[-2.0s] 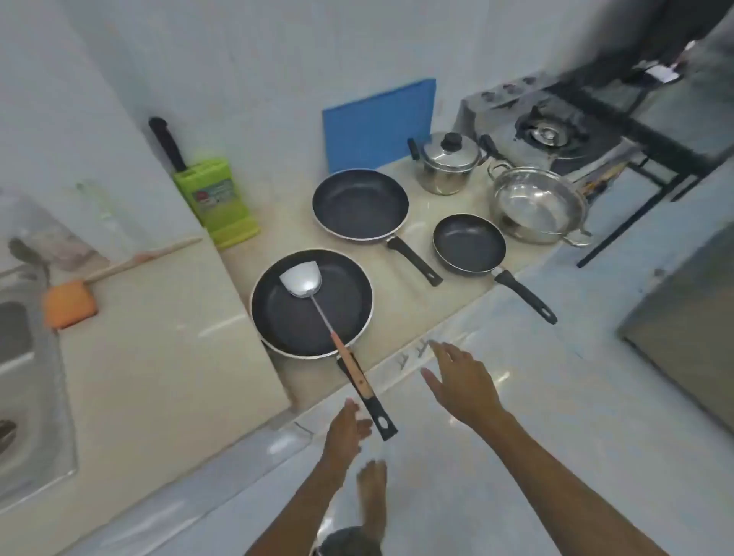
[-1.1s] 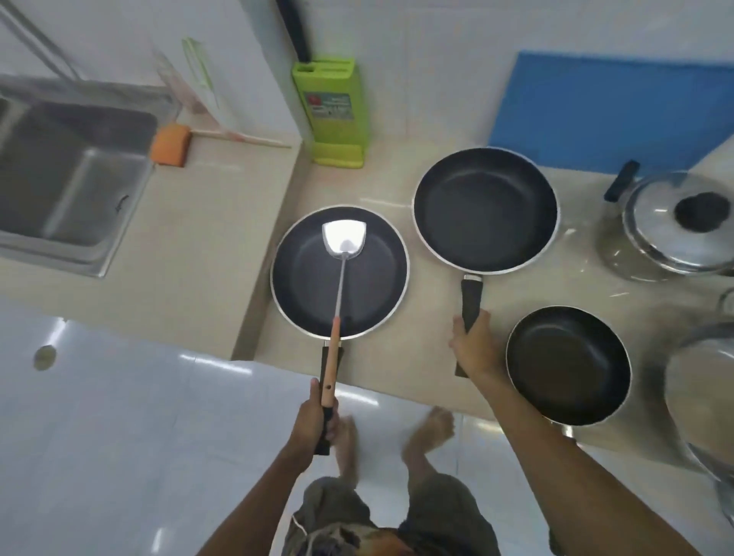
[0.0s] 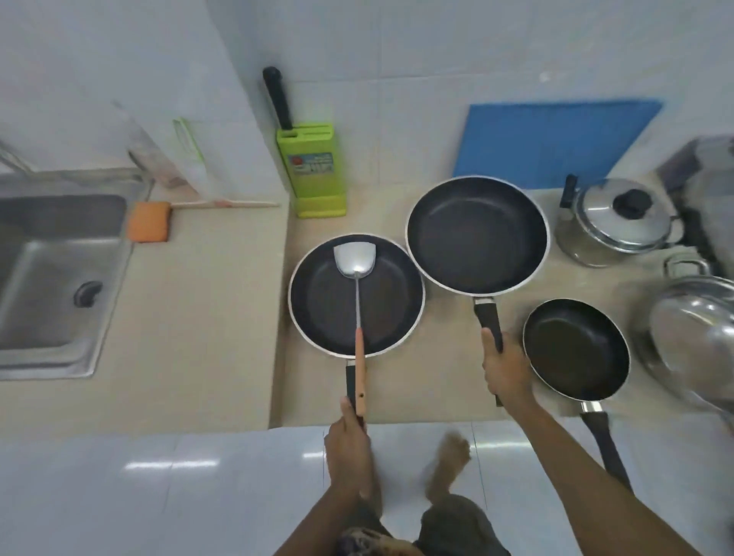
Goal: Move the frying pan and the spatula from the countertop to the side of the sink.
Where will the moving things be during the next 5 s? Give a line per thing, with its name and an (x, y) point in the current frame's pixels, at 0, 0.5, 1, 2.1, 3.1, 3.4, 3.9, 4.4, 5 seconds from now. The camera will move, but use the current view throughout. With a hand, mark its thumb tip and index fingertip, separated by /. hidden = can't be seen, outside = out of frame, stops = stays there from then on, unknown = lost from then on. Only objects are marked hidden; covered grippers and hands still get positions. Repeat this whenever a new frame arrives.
large black frying pan: (357, 296) (365, 292) (293, 335) outside outside outside outside outside outside
metal spatula with wooden handle: (358, 316) (363, 328) (289, 429) outside outside outside outside outside outside
large black frying pan: (477, 235) (528, 256) (489, 279) outside outside outside outside outside outside
left hand: (342, 400)/(368, 431) (343, 414)/(365, 458) (285, 517)/(309, 553) outside outside outside outside outside outside
right hand: (486, 330)/(487, 349) (525, 373)/(522, 386) (514, 431)/(514, 434) outside outside outside outside outside outside

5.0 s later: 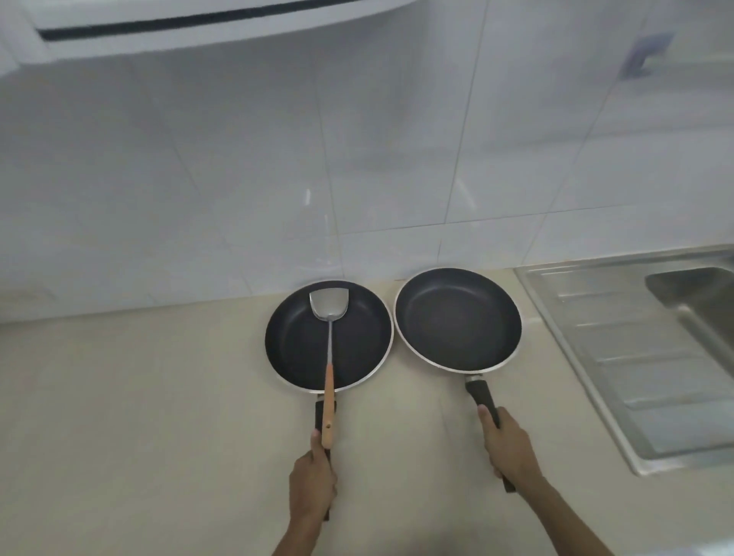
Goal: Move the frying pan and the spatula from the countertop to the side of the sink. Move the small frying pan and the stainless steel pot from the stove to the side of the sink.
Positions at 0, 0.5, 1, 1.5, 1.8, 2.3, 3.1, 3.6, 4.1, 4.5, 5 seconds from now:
large black frying pan: (329, 336) (328, 331) (330, 327) (336, 321) stops
metal spatula with wooden handle: (329, 355) (330, 350) (331, 351) (355, 338) stops
left hand: (313, 433)/(336, 479) (315, 420)/(332, 464) (318, 439)/(336, 484) outside outside outside outside outside outside outside outside
right hand: (482, 407)/(489, 433) (475, 397)/(484, 422) (482, 409)/(487, 427) outside outside outside outside outside outside outside outside

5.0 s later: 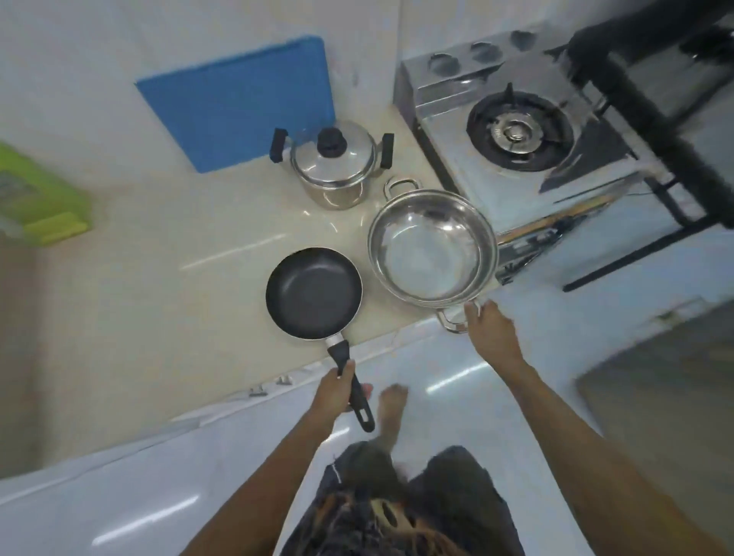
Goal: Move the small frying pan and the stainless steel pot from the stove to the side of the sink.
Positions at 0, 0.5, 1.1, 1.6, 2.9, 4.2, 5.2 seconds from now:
small black frying pan: (314, 293) (313, 293) (185, 400) outside outside outside outside
shallow stainless steel pot: (432, 248) (433, 248) (342, 280) outside outside outside outside
left hand: (351, 361)/(360, 377) (352, 357)/(363, 382) (275, 450)/(302, 477) outside outside outside outside
right hand: (468, 306)/(478, 320) (460, 295)/(456, 301) (393, 321)/(396, 337) (34, 422)/(37, 446) outside outside outside

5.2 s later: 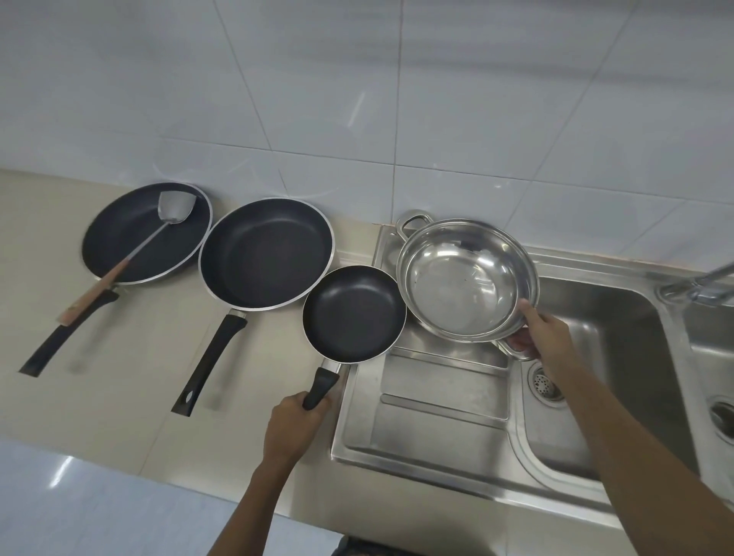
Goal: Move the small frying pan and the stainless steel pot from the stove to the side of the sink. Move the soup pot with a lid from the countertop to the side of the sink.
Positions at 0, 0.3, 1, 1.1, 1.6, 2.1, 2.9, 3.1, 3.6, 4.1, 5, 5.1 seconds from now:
left hand: (327, 397)/(305, 420) (321, 404)/(309, 427) (377, 524)/(341, 516) outside/(415, 527) outside outside outside outside outside outside outside outside
right hand: (518, 304)/(515, 318) (519, 319)/(516, 327) (564, 483)/(564, 455) (611, 548)/(612, 503) outside outside outside outside outside outside outside outside

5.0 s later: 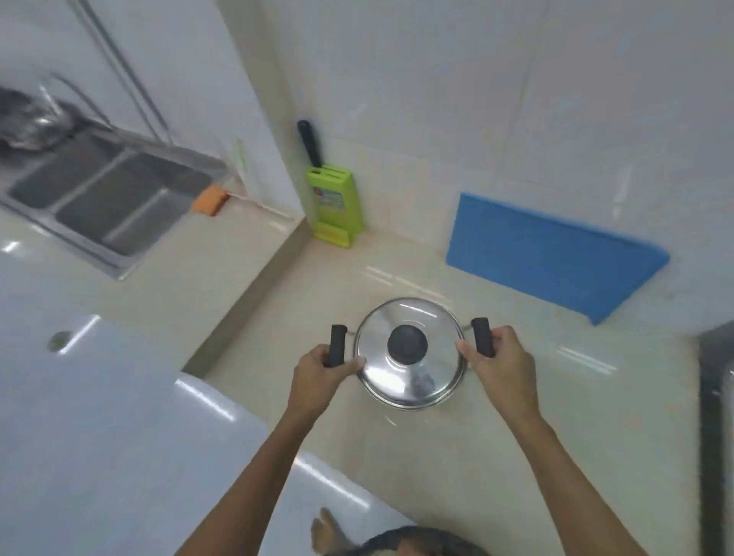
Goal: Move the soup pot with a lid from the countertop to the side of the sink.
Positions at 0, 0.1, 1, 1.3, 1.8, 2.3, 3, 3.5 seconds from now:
steel soup pot with lid: (409, 352) (352, 344) outside outside outside outside outside outside
left hand: (364, 358)/(341, 368) (301, 356)/(279, 370) outside outside outside outside outside outside
right hand: (459, 341)/(482, 345) (399, 328)/(418, 324) outside outside outside outside outside outside

